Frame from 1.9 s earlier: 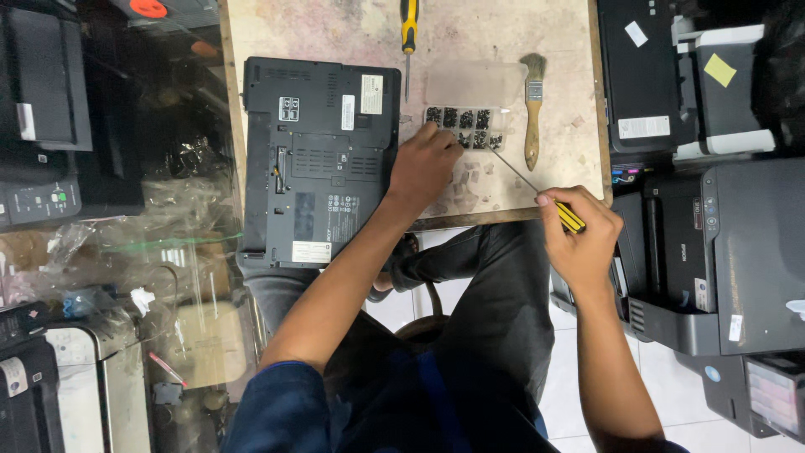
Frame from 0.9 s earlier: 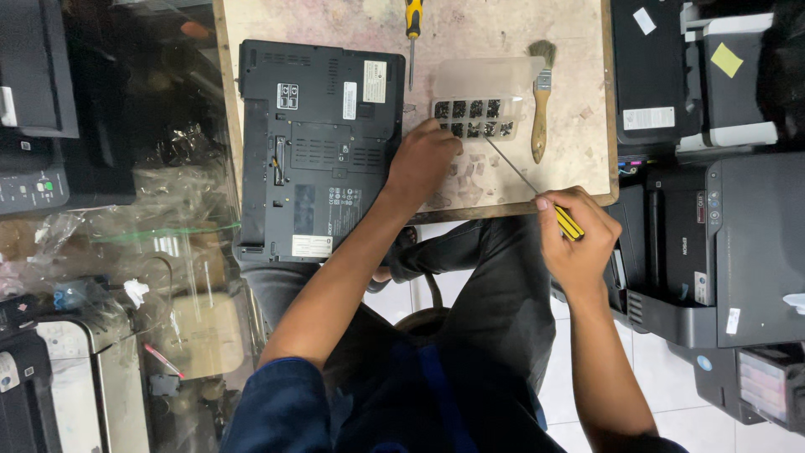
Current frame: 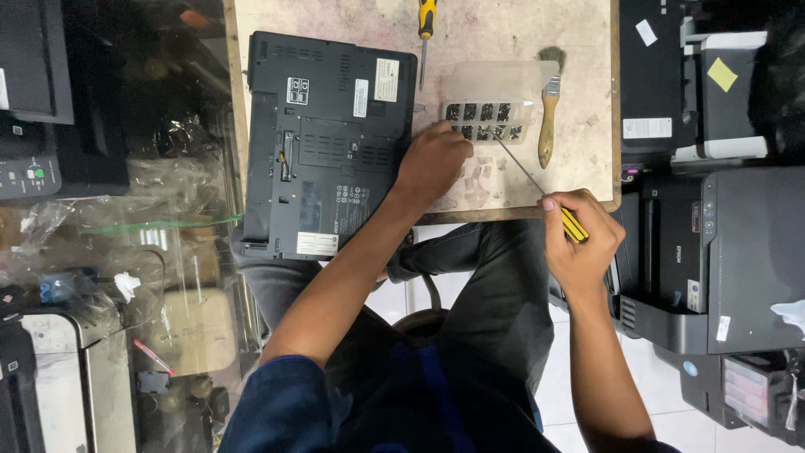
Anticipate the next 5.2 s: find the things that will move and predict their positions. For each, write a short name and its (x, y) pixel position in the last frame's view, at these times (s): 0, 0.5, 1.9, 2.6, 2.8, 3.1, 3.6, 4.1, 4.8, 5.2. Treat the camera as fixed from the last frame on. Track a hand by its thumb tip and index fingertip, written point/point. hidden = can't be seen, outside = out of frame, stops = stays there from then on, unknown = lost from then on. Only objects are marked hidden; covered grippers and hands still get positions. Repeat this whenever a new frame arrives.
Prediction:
clear plastic screw organizer box: (491, 103) (488, 99) (502, 88) (488, 82) (485, 79) (494, 84) (494, 84) (493, 86) (495, 89) (498, 99)
long screwdriver with yellow black-striped handle: (547, 198) (558, 196) (568, 52) (597, 160) (540, 199) (509, 200) (506, 190) (507, 187) (511, 186) (540, 184)
left hand: (465, 148)/(458, 162) (461, 148)/(455, 161) (451, 87)/(448, 59) (433, 77)/(461, 69) (439, 73)/(457, 62) (443, 82)/(458, 75) (444, 82)/(459, 76) (445, 79)/(460, 72) (450, 86)/(462, 84) (458, 82)/(466, 85)
right hand: (552, 194)/(546, 202) (559, 195)/(560, 201) (538, 70)/(559, 81) (607, 175)/(575, 152) (544, 221)/(534, 205) (512, 208)/(503, 205) (513, 196)/(502, 195) (514, 193)/(502, 194) (518, 196)/(506, 196) (556, 192)/(542, 194)

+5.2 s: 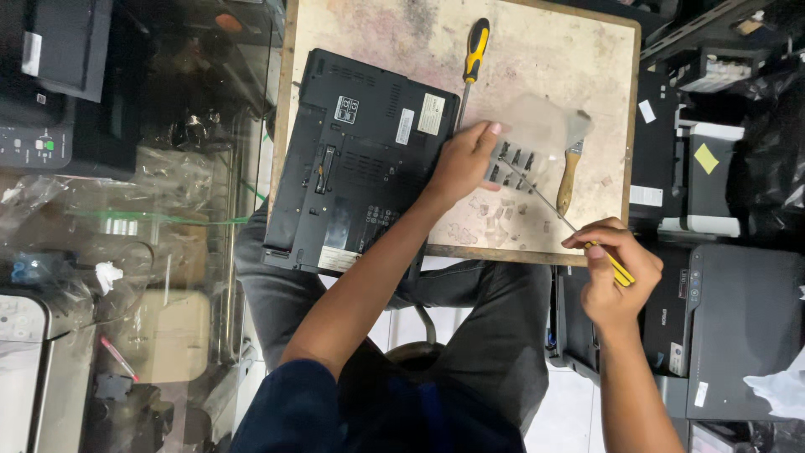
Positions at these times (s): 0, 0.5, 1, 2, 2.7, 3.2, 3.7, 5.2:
clear plastic screw organizer box: (530, 147) (537, 163) (517, 159) stops
long screwdriver with yellow black-striped handle: (576, 232) (599, 228) (591, 226) (626, 274) (596, 232) (542, 202) (550, 204) (521, 220)
left hand: (498, 126)/(501, 130) (505, 140)/(499, 132) (504, 157)/(508, 155) (478, 199)/(479, 188) (422, 200)/(427, 198) (410, 171)/(405, 167) (428, 189)/(427, 183) (420, 201)/(418, 210)
right hand: (593, 241)/(575, 241) (620, 235)/(599, 240) (610, 232)/(589, 235) (676, 287)/(655, 290) (596, 237)/(624, 227) (572, 198)/(579, 211) (579, 202)/(579, 209) (533, 224)/(536, 221)

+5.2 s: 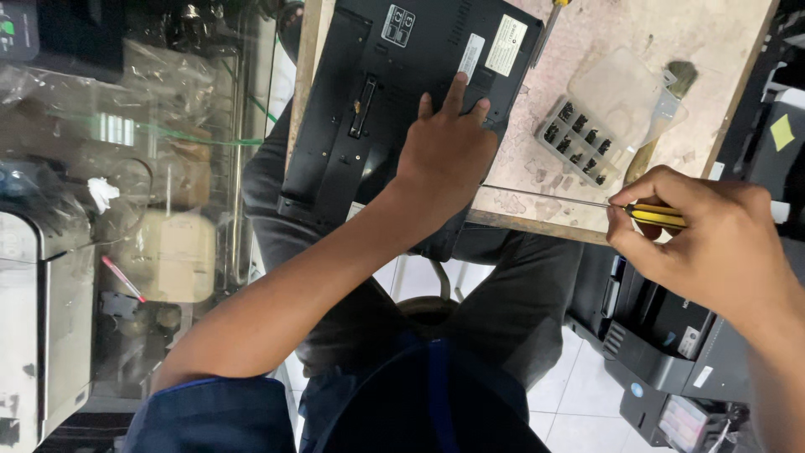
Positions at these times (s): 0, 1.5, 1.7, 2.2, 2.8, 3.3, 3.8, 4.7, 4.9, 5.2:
long screwdriver with yellow black-striped handle: (604, 205) (566, 175) (565, 155) (565, 145) (539, 164) (548, 185) (544, 177) (572, 192) (581, 196) (571, 198)
left hand: (470, 155)/(466, 167) (480, 162)/(499, 135) (543, 165)/(552, 147) (526, 169)/(550, 157) (524, 165)/(514, 186) (538, 178)/(538, 181) (525, 165)/(531, 172) (483, 175)/(471, 196) (488, 162)/(484, 183) (521, 151)/(506, 185)
right hand: (619, 212)/(623, 210) (630, 194)/(587, 186) (593, 166)/(577, 163) (564, 155)/(568, 142) (557, 154)/(589, 145) (563, 175)/(586, 152) (563, 186)/(564, 183) (503, 189)/(546, 214) (567, 209)/(534, 150) (574, 70)/(565, 146)

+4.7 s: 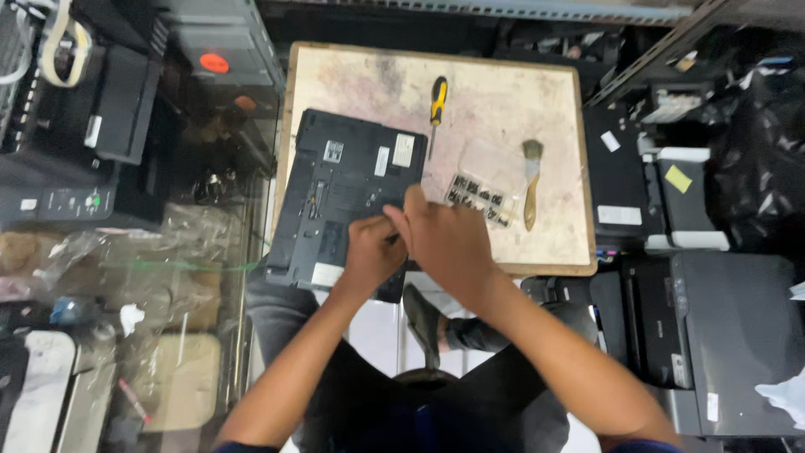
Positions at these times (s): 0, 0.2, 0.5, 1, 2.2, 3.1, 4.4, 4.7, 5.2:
long screwdriver with yellow black-striped handle: (417, 202) (416, 200) (412, 203) (407, 208) (413, 218) (431, 215) (435, 221) (426, 227) (422, 225)
left hand: (404, 230)/(399, 245) (406, 221)/(407, 235) (417, 205)/(413, 227) (406, 219)/(419, 218) (413, 222)/(416, 241) (432, 218)/(434, 229) (434, 224)/(441, 227) (437, 229)/(442, 229) (423, 228)/(434, 226)
right hand: (387, 215)/(420, 226) (399, 202)/(389, 184) (403, 145)/(419, 185) (409, 201)/(389, 204) (409, 229)/(399, 199) (419, 209)/(438, 199) (429, 224)/(420, 202) (427, 225)/(422, 219) (432, 225)/(425, 204)

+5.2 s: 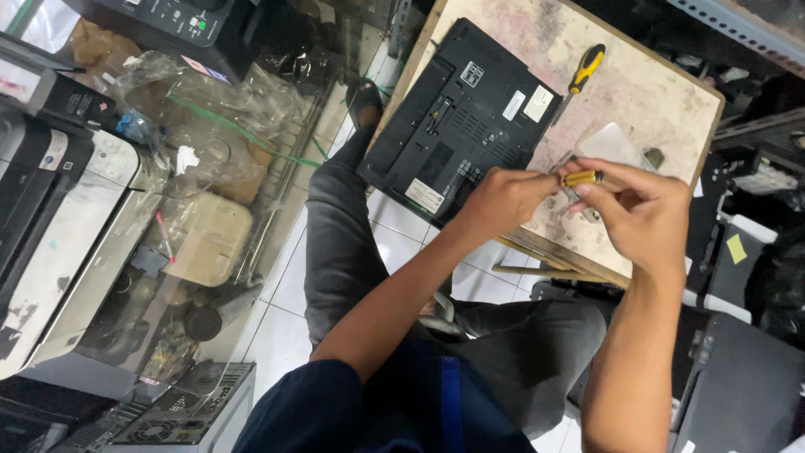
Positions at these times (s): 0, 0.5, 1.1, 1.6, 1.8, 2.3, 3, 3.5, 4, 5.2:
black laptop: (459, 128) (459, 128) (463, 130) (456, 134) (456, 130) (459, 119) (473, 129) (493, 123) (484, 127) (484, 127)
clear plastic screw organizer box: (602, 167) (602, 167) (602, 167) (602, 167) (602, 167) (606, 176) (604, 169) (626, 160) (603, 174) (593, 130)
long screwdriver with yellow black-striped handle: (565, 181) (579, 184) (578, 258) (514, 205) (507, 206) (568, 230) (657, 265) (741, 227) (697, 254) (677, 251)
left hand: (544, 186)/(559, 189) (547, 187)/(562, 183) (468, 132)/(446, 88) (470, 107)/(430, 87) (475, 107)/(433, 80) (494, 96)/(452, 60) (520, 132)/(501, 83) (590, 129)/(591, 88) (586, 161)/(615, 108) (577, 108)/(577, 107)
right hand: (577, 185)/(579, 161) (598, 172)/(616, 185) (604, 187)/(594, 174) (497, 192)/(493, 190) (491, 190)/(487, 190) (574, 213)/(587, 195) (602, 212)/(609, 187) (777, 206)/(766, 217) (726, 246)/(700, 251) (690, 244)/(690, 251)

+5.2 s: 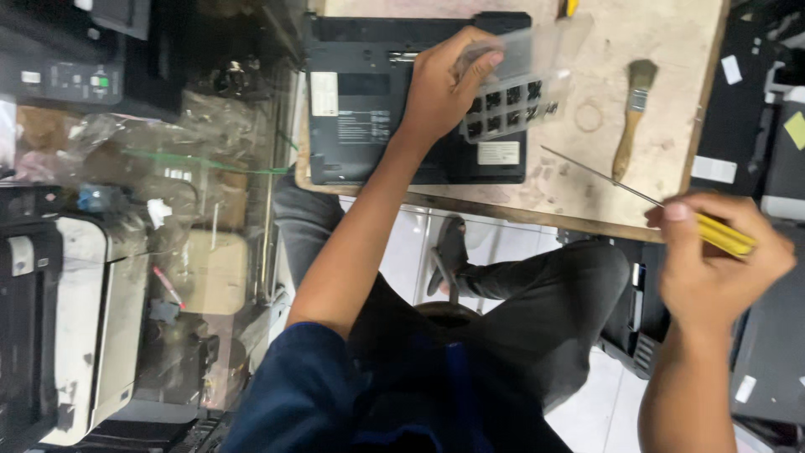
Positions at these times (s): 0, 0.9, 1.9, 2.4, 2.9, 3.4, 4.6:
clear plastic screw organizer box: (518, 86) (479, 97) (483, 96) stops
long screwdriver with yellow black-striped handle: (663, 205) (540, 209) (577, 207) (572, 208) (574, 206) (573, 202) (575, 198)
left hand: (496, 58)/(502, 53) (470, 62)/(478, 57) stops
right hand: (677, 195)/(679, 202) (549, 203)/(538, 213) (594, 204)/(577, 219) (585, 198)/(569, 214) (588, 194)/(568, 210) (587, 193)/(567, 209) (589, 186)/(573, 207)

